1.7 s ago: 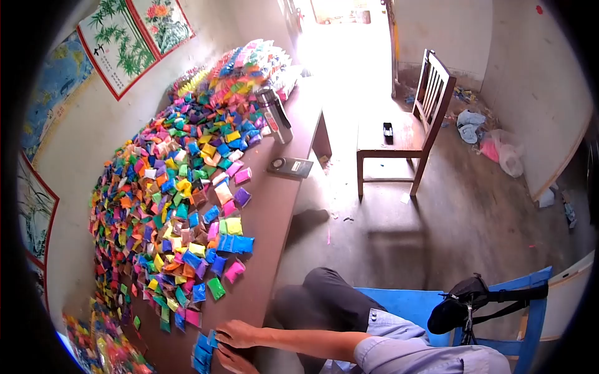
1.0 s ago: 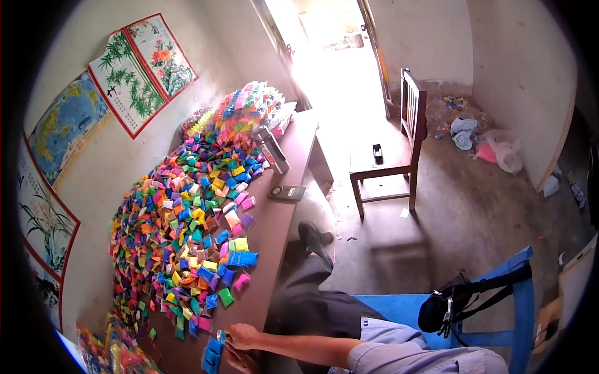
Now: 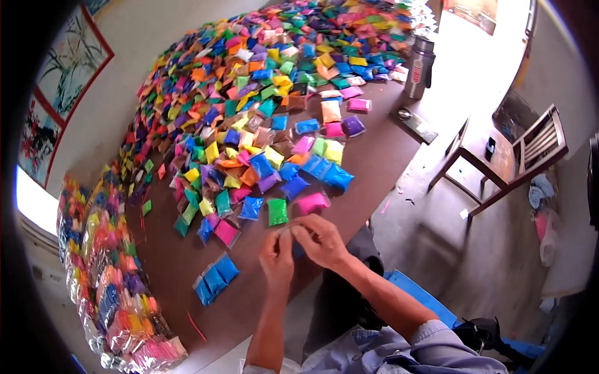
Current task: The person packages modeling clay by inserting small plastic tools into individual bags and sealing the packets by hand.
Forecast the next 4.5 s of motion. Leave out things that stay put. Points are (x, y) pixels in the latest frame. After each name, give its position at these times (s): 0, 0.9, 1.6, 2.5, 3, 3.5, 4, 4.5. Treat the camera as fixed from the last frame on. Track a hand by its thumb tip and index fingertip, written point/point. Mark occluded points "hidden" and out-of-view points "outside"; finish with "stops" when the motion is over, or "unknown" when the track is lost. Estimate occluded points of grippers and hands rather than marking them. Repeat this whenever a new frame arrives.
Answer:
blue clay packet: (296, 245) (306, 226) (304, 221) (304, 218) (305, 224) (301, 228) stops
left hand: (285, 232)/(288, 234) (302, 225)/(300, 233) (301, 224)/(296, 231) (302, 223)/(295, 232) (299, 223)/(297, 233) (297, 222)/(294, 232) stops
right hand: (297, 228)/(296, 225) (314, 215)/(313, 220) (312, 212)/(309, 216) (316, 211)/(313, 218) (313, 214)/(309, 219) (306, 218)/(304, 219) (303, 221)/(303, 220) (301, 219)/(303, 220)

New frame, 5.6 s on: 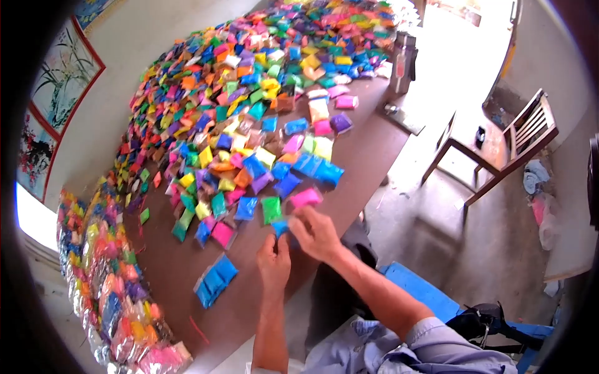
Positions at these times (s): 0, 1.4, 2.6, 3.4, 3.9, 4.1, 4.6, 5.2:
blue clay packet: (280, 228) (303, 288) (301, 289) (296, 289) (291, 292) (290, 290) stops
pink plastic clay tool: (198, 329) (198, 329) (198, 329) (198, 329) (192, 322) (190, 324) (287, 295) (288, 287)
left hand: (285, 235)/(283, 245) (296, 286)/(294, 288) (297, 283)/(295, 295) (280, 288)/(281, 289) (192, 325)/(190, 327) (192, 326)/(191, 327) (283, 302)/(282, 300) (282, 294)/(282, 294)
right hand: (294, 219)/(298, 218) (307, 283)/(301, 280) (306, 280)/(301, 279) (299, 286)/(299, 277) (291, 289)/(297, 274) (291, 288)/(299, 277) (296, 295)/(300, 280) (295, 295)/(297, 283)

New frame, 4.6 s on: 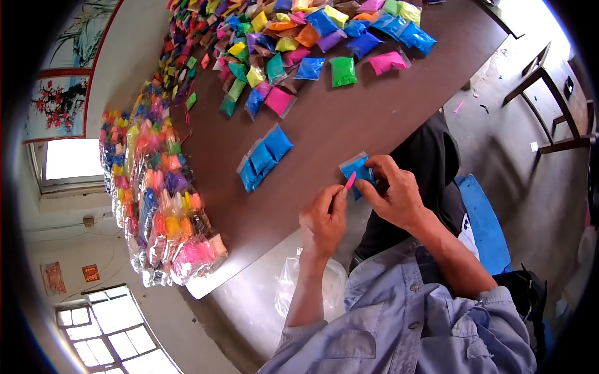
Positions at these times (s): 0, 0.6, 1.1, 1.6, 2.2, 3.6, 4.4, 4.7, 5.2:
pink plastic clay tool: (349, 182) (355, 170) (367, 160) (369, 161) (347, 161) (349, 170) (334, 153) (332, 173) (323, 174)
left hand: (343, 192)/(342, 188) (344, 180)/(343, 179) (354, 167)/(351, 165) (354, 171)/(353, 170) (338, 172)/(336, 173) (340, 180)/(338, 181) (326, 161)/(322, 165) (327, 183)/(325, 185) (323, 185)/(320, 189)
right hand: (362, 183)/(371, 164) (362, 183)/(367, 167) (364, 182)/(366, 170) (365, 182)/(368, 171) (363, 182)/(369, 170) (362, 187)/(367, 170) (361, 186)/(360, 171) stops

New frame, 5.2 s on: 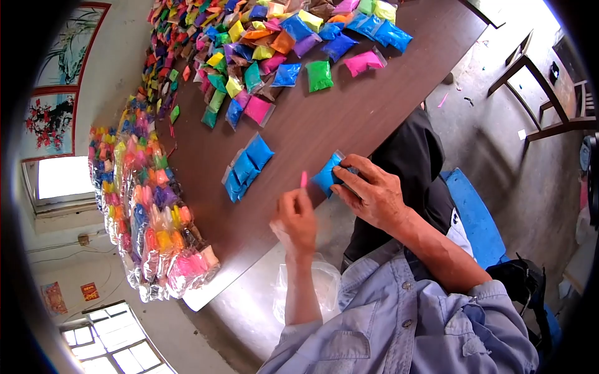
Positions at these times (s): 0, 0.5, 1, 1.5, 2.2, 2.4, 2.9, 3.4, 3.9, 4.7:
pink plastic clay tool: (304, 180) (305, 178) (304, 174) (303, 182) (304, 185) (324, 181) (322, 174) (319, 175) (313, 178) (308, 180)
left hand: (305, 191)/(303, 195) (302, 187)/(299, 191) (300, 183)/(299, 189) (300, 193)/(298, 197) (299, 197)/(299, 200) (321, 192)/(317, 195) (317, 185)/(315, 189) (315, 186)/(313, 189) (307, 189)/(306, 193) (302, 191)/(300, 194)
right hand: (340, 187)/(341, 171) (340, 187)/(342, 172) (342, 188)/(344, 174) (339, 189)/(345, 175) (339, 191)/(343, 177) (341, 193)/(343, 177) (340, 192)/(344, 177) (342, 192)/(343, 178) (343, 189)/(342, 178) (353, 179)/(345, 168)

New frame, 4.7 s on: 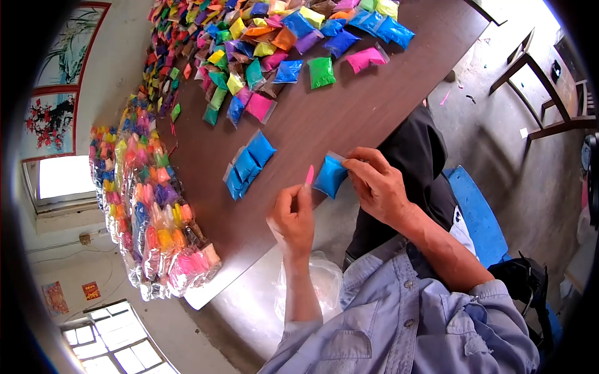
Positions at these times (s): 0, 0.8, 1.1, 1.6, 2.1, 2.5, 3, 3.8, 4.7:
blue clay packet: (330, 175) (336, 169) (340, 172) (342, 171) (342, 173) (341, 171) (337, 172) (331, 173) (337, 178)
pink plastic clay tool: (310, 177) (326, 162) (343, 164) (338, 148) (338, 155) (331, 146) (332, 171) (307, 175) (315, 168)
left hand: (305, 188)/(302, 191) (319, 171)/(315, 174) (331, 171)/(327, 172) (328, 157)/(325, 158) (326, 165)/(323, 167) (323, 156)/(319, 159) (324, 181)/(320, 185) (303, 185)/(301, 189) (310, 177)/(307, 181)
right hand: (356, 176)/(348, 164) (347, 184)/(355, 167) (352, 180)/(357, 169) (359, 176)/(359, 167) (358, 179)/(357, 169) (359, 178)/(359, 168) (356, 177)/(355, 169) (352, 193)/(333, 179) (352, 174)/(362, 170)

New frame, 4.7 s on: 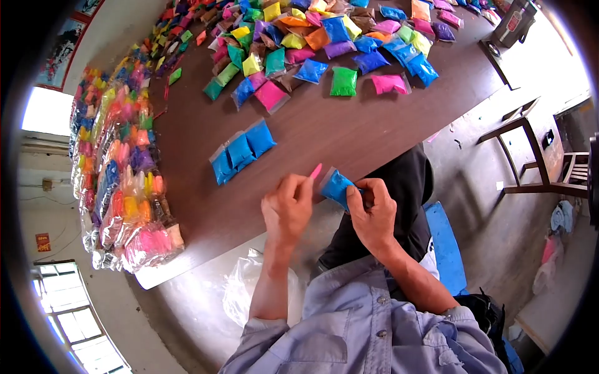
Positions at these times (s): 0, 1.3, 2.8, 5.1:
blue clay packet: (337, 188) (342, 165) (258, 136) (258, 136)
pink plastic clay tool: (315, 172) (263, 192) (223, 196) hidden
left hand: (308, 180)/(304, 184) (260, 201)/(258, 205) (222, 205)/(220, 208) (229, 188)/(227, 191)
right hand: (351, 187)/(360, 185) (352, 173)/(355, 164) (299, 149)/(301, 146) (431, 2)/(439, 9)

